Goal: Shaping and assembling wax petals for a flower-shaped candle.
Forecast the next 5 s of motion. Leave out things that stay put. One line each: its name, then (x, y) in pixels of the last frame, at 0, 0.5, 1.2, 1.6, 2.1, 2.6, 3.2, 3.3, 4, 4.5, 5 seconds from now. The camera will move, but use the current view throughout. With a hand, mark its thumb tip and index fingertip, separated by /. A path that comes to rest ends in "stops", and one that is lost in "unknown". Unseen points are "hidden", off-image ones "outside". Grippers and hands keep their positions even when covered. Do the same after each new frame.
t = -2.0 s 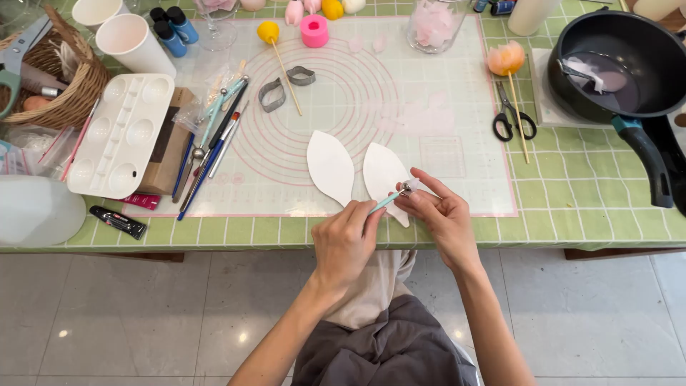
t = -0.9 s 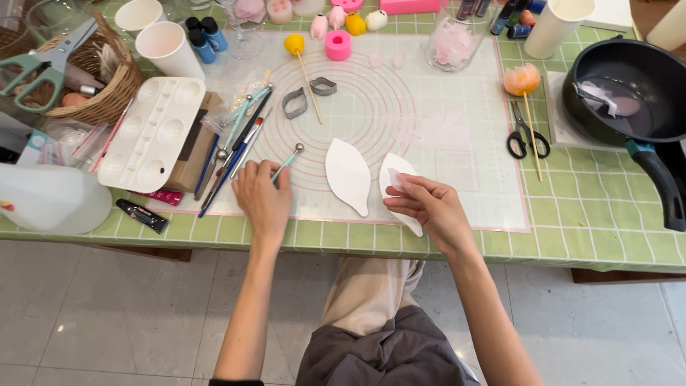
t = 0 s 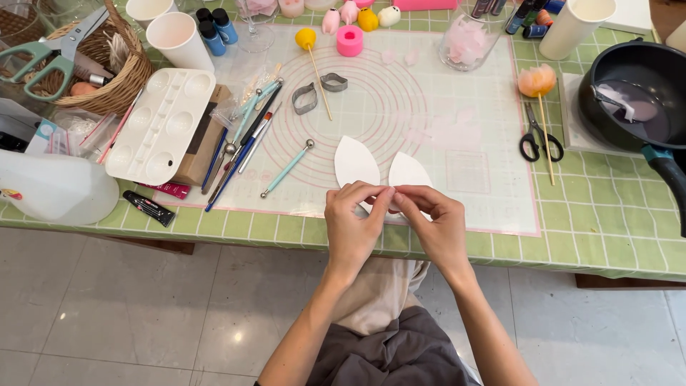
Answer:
pale pink wax petal: (390, 195) (401, 197) (401, 201) (403, 202) (400, 201) (397, 203) (399, 203) (400, 200) (415, 189) (365, 58) (371, 47)
left hand: (390, 193)/(388, 194) (399, 193)/(396, 192) (394, 196)/(397, 185) (396, 200)/(400, 187) (391, 197)/(395, 185) (389, 196)/(392, 186) (391, 193)/(392, 187) (390, 191)/(394, 181) (412, 182)/(418, 165) (368, 67)/(369, 50) (365, 54)/(368, 46)
right hand: (399, 199)/(395, 190) (409, 195)/(405, 189) (411, 199)/(404, 194) (408, 199)/(402, 194) (409, 201)/(403, 193) (410, 209)/(400, 200) (413, 208)/(401, 200) (417, 207)/(403, 198) (419, 194)/(417, 181) (464, 179)/(464, 165) (456, 175)/(453, 167)

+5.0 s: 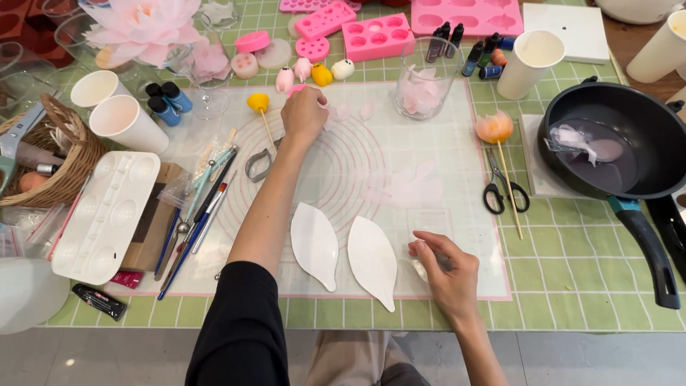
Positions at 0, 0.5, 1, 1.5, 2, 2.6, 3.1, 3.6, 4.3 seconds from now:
pale pink wax petal: (324, 109) (327, 129) stops
pale pink wax petal: hidden hidden hidden hidden (354, 177) (389, 290) (392, 285) (391, 284) (391, 279)
white leaf-shaped veiner mold half: (314, 244) (314, 244) (314, 244) (314, 244) (314, 244) (314, 244) (314, 244) (314, 244) (325, 254)
left hand: (320, 113)/(322, 106) (354, 159)/(365, 156) (355, 173)/(365, 165) (358, 176)/(366, 170) (359, 168)/(355, 165) (391, 275)/(386, 258) (395, 277)/(393, 266) (388, 268)/(387, 265) (314, 238)/(303, 216)
right hand: (420, 244)/(417, 234) (411, 249)/(413, 239) (416, 249)/(413, 239) (418, 249)/(415, 241) (422, 247)/(417, 241) (420, 301)/(414, 281) (410, 314)/(402, 295) (410, 316)/(401, 297) (407, 312)/(406, 304)

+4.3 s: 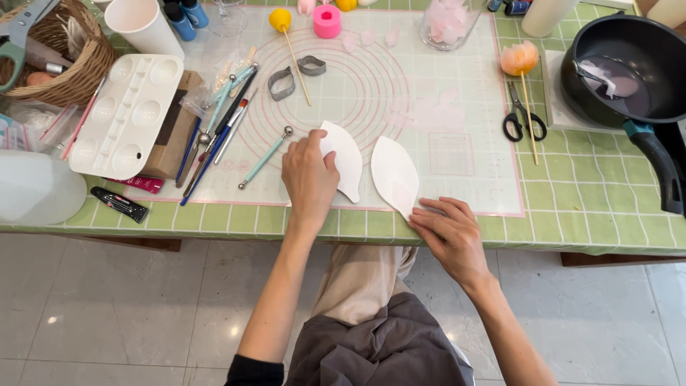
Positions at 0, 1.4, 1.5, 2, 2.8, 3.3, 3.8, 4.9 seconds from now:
white leaf-shaped veiner mold half: (343, 160) (395, 176) (395, 177) (395, 168) (403, 172) (403, 166) (401, 164) (391, 159)
left hand: (328, 153)/(319, 130) (381, 166)/(372, 147) (379, 166)/(371, 148) (395, 189)/(394, 184) (406, 220)/(405, 214) (405, 213)/(407, 203) (398, 205)/(405, 200) (389, 197)/(392, 181)
right hand: (414, 224)/(413, 216) (420, 188)/(420, 176) (418, 188)/(420, 175) (416, 186)/(423, 167) (421, 226)/(418, 202) (418, 213)/(417, 200) (419, 208)/(415, 194) (419, 197)/(412, 184)

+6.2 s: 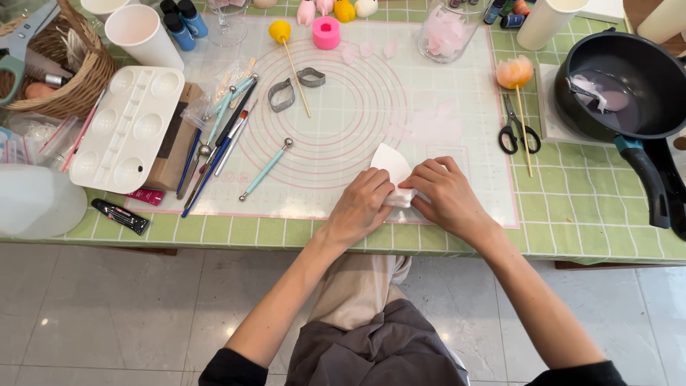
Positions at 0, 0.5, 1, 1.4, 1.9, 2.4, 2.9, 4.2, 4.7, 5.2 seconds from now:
pale pink wax petal: hidden hidden hidden hidden hidden (400, 199) (400, 199) (381, 185) (400, 193) (420, 202)
white leaf-shaped veiner mold half: (391, 170) (391, 170) (391, 171) (391, 171) (395, 184) (307, 135) (326, 168) stops
white leaf-shaped veiner mold half: (396, 184) (396, 183) (395, 185) (395, 185) (395, 185) (395, 185) (393, 178) (393, 183) (387, 186) (380, 191)
left hand: (389, 207)/(392, 192) (390, 208)/(395, 190) (401, 209)/(394, 195) (413, 222)/(398, 195) (397, 183)/(392, 191) (294, 137)/(297, 128) (368, 199)/(373, 186) (372, 183)/(373, 181) (410, 207)/(411, 196) (322, 182)/(322, 175)
right hand: (414, 199)/(404, 187) (415, 198)/(404, 187) (414, 200)/(403, 188) (415, 200)/(405, 187) (443, 191)/(438, 174) (397, 233)/(427, 223) (404, 215)/(417, 212) (410, 219)/(416, 211) (456, 161)/(390, 146) (472, 161)/(396, 132)

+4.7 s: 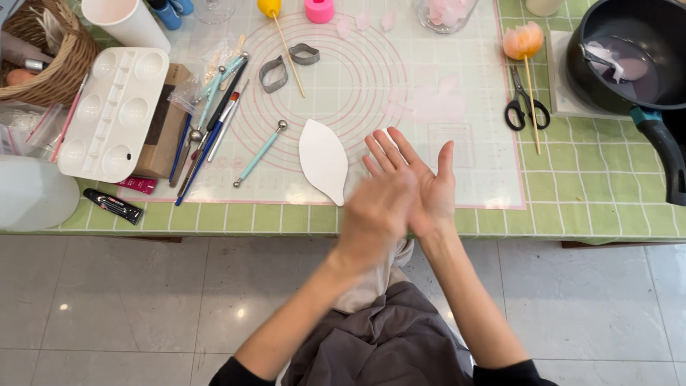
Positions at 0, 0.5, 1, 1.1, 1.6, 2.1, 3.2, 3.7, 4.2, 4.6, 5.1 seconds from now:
pale pink wax petal: (399, 178) (420, 186) (423, 185) (422, 184) (421, 184) (423, 182) (423, 186) (420, 182) (424, 184) (421, 174) (409, 165)
teal ball tool with large steel tips: (209, 102) (209, 102) (209, 102) (209, 102) (212, 83) (215, 75) (399, 193) (399, 188) (396, 189) (392, 184) (384, 178)
left hand: (409, 193)/(410, 182) (315, 171)/(315, 162) (187, 154)/(179, 146) (185, 163)/(185, 151) (213, 107)/(214, 104) (183, 72)/(191, 69) (392, 199)/(385, 205) (391, 193)/(380, 206) (392, 195)/(384, 198) (386, 187)/(379, 195) (381, 188)/(372, 192)
right hand: (458, 142)/(387, 128) (476, 141)/(393, 113) (473, 142)/(397, 115) (472, 141)/(395, 115) (476, 136)/(389, 116) (478, 135)/(393, 114) (482, 136)/(391, 116) (483, 137)/(385, 120) (487, 136)/(394, 118) (486, 137)/(398, 116) (411, 173)/(409, 121)

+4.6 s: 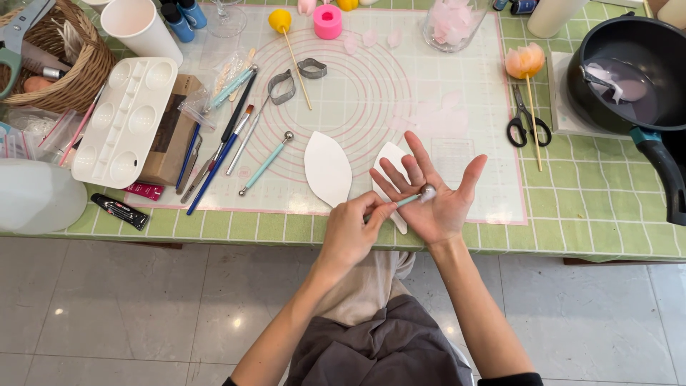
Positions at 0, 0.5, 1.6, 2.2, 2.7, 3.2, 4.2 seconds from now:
pale pink wax petal: (427, 195) (416, 185) (429, 195) (448, 199) (444, 207) (430, 184) (400, 188)
teal ball tool with large steel tips: (400, 204) (392, 198) (424, 167) (423, 217) (425, 221) (410, 201) (247, 150)
left hand: (392, 206)/(385, 213) (387, 207)/(378, 210) (422, 180)/(418, 175) (412, 219)/(408, 215) (400, 226)/(411, 211) (396, 208)/(394, 199) (251, 156)/(241, 156)
right hand: (492, 162)/(407, 138) (418, 193)/(417, 143) (491, 167)/(440, 142) (496, 161)/(442, 140) (491, 164)/(435, 148) (445, 181)/(426, 160) (403, 187)/(388, 180)

